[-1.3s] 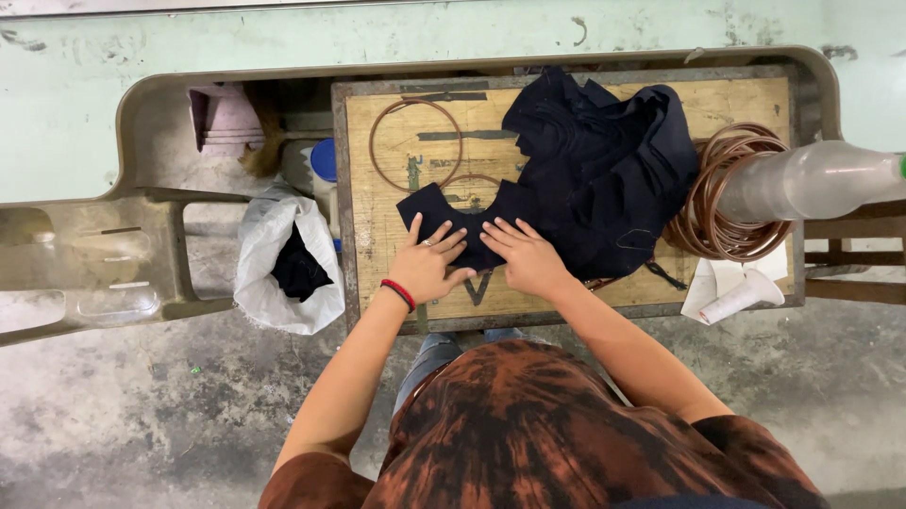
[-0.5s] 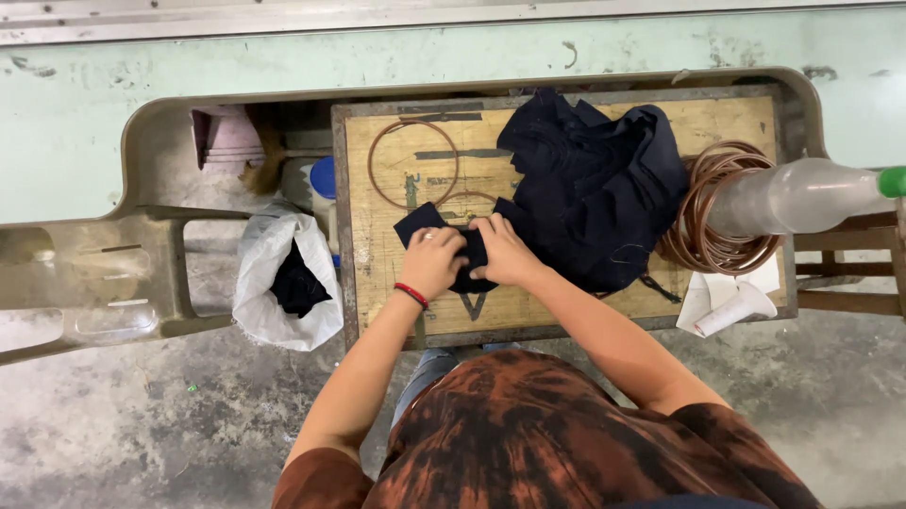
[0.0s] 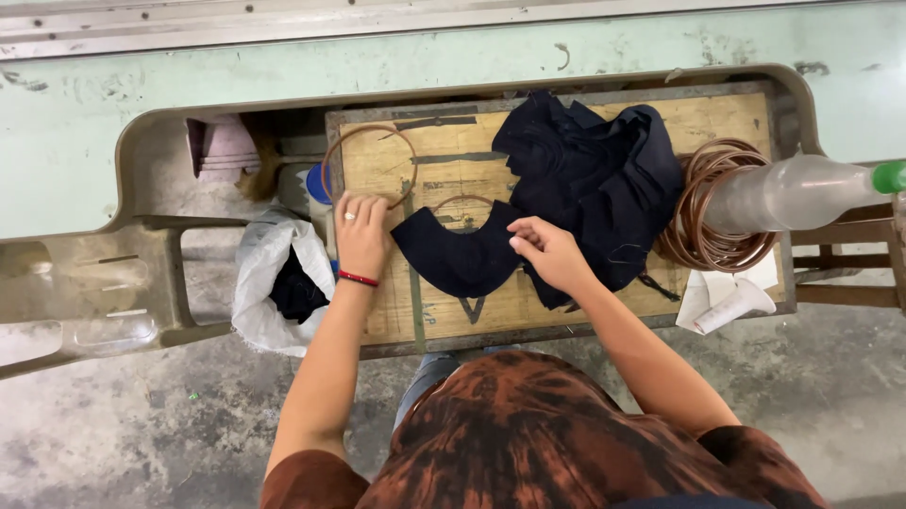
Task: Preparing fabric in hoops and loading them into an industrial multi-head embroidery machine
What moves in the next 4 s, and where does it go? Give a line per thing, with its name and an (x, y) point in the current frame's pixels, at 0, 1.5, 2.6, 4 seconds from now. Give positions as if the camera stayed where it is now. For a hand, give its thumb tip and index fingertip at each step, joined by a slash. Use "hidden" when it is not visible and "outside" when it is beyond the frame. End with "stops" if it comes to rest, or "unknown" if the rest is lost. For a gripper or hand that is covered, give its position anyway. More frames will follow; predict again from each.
thin brown hoop ring: (369, 168) (466, 241) (464, 239) (470, 244)
left hand: (383, 210)/(388, 202) (460, 229)/(440, 201) (452, 230)/(452, 198) (457, 282)/(455, 283)
right hand: (516, 241)/(512, 228) (476, 230)/(485, 198) (472, 225)/(475, 194) (482, 302)/(459, 268)

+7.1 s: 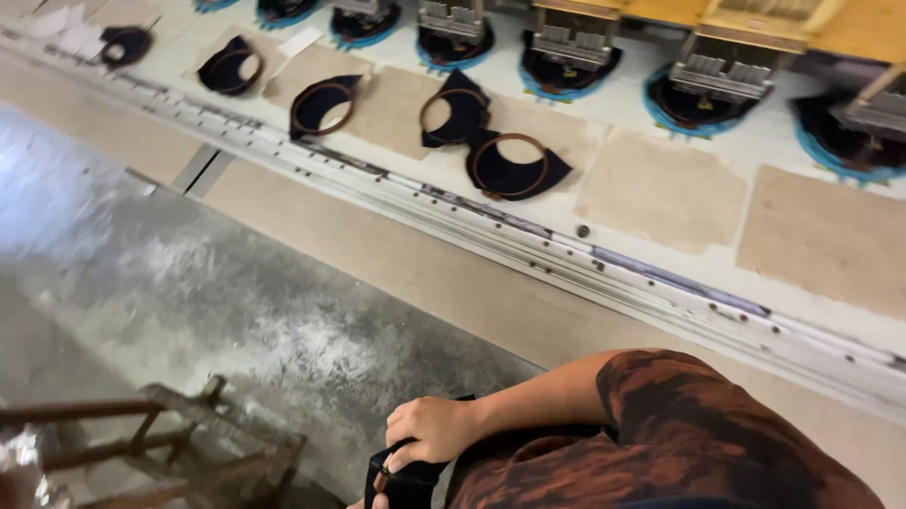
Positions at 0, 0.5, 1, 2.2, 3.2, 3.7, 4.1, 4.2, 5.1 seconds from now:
navy curved fabric piece: (408, 481) (440, 459) (778, 341) hidden outside stops
thin brown hoop ring: (386, 481) (430, 449) (775, 340) hidden outside stops
brown hoop with navy fabric: (511, 165) (511, 165) (511, 165) (511, 165) (711, 179) outside outside stops
right hand: (391, 466)/(397, 453) (441, 463)/(448, 452) (863, 430)/(855, 412) (610, 355)/(593, 339) (711, 219)/(714, 216) outside (848, 314)/(864, 285) (779, 296)/(778, 272) (450, 173)/(447, 146)

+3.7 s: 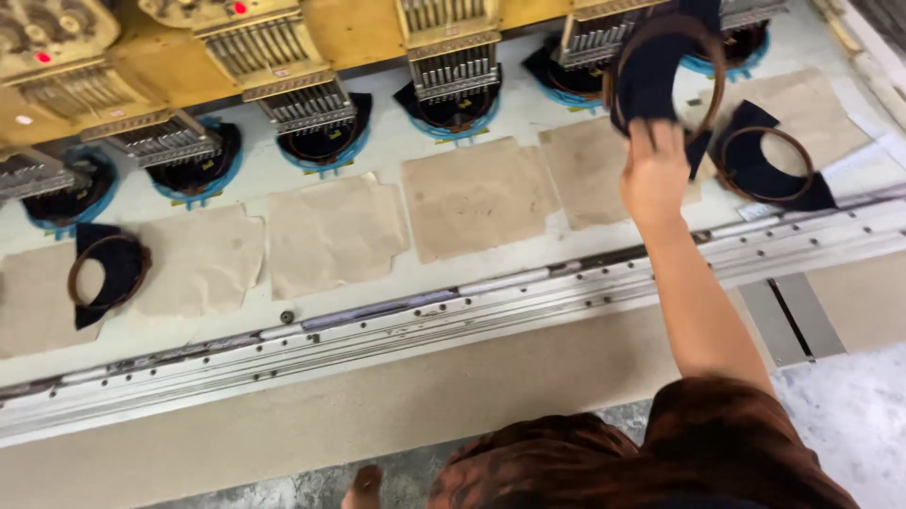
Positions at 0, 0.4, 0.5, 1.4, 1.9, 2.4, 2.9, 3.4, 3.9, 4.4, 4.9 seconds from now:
brown hoop with navy fabric: (665, 78) (633, 165) (633, 165) (633, 165) (633, 165) (633, 165) hidden hidden hidden hidden hidden
brown hoop with navy fabric: (108, 273) (108, 273) (108, 273) (108, 273) (198, 251) (431, 143) (386, 256) stops
left hand: (391, 464)/(388, 460) outside outside outside unknown
right hand: (627, 150)/(630, 130) (503, 238)/(498, 210) (450, 257)/(440, 237) (135, 317)/(112, 294) (215, 286)/(221, 282) (430, 201)/(434, 191) (248, 389)/(238, 368) outside/(62, 504) outside outside outside

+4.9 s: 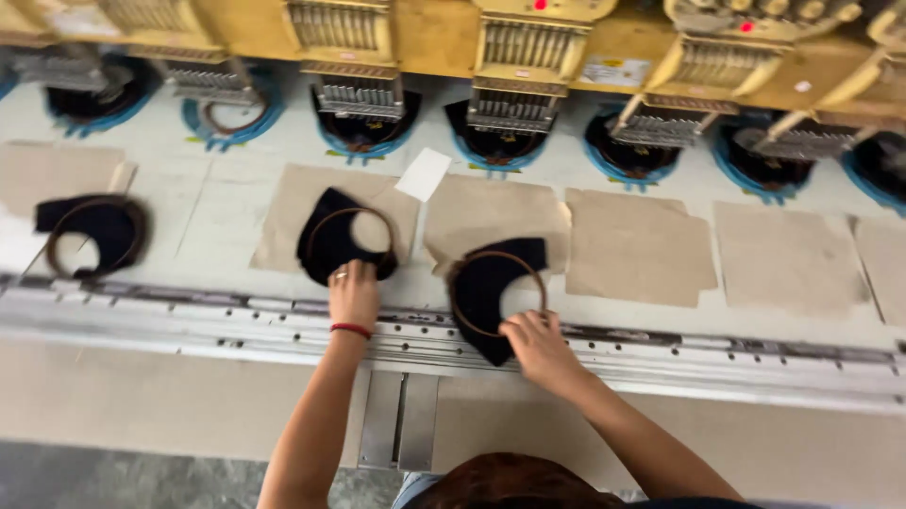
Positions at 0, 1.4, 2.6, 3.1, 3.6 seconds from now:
brown hoop with navy fabric: (497, 296) outside hidden hidden hidden
brown hoop with navy fabric: (348, 242) outside hidden hidden hidden
left hand: (363, 277)/(367, 265) outside outside outside outside
right hand: (512, 340)/(499, 328) outside outside outside outside

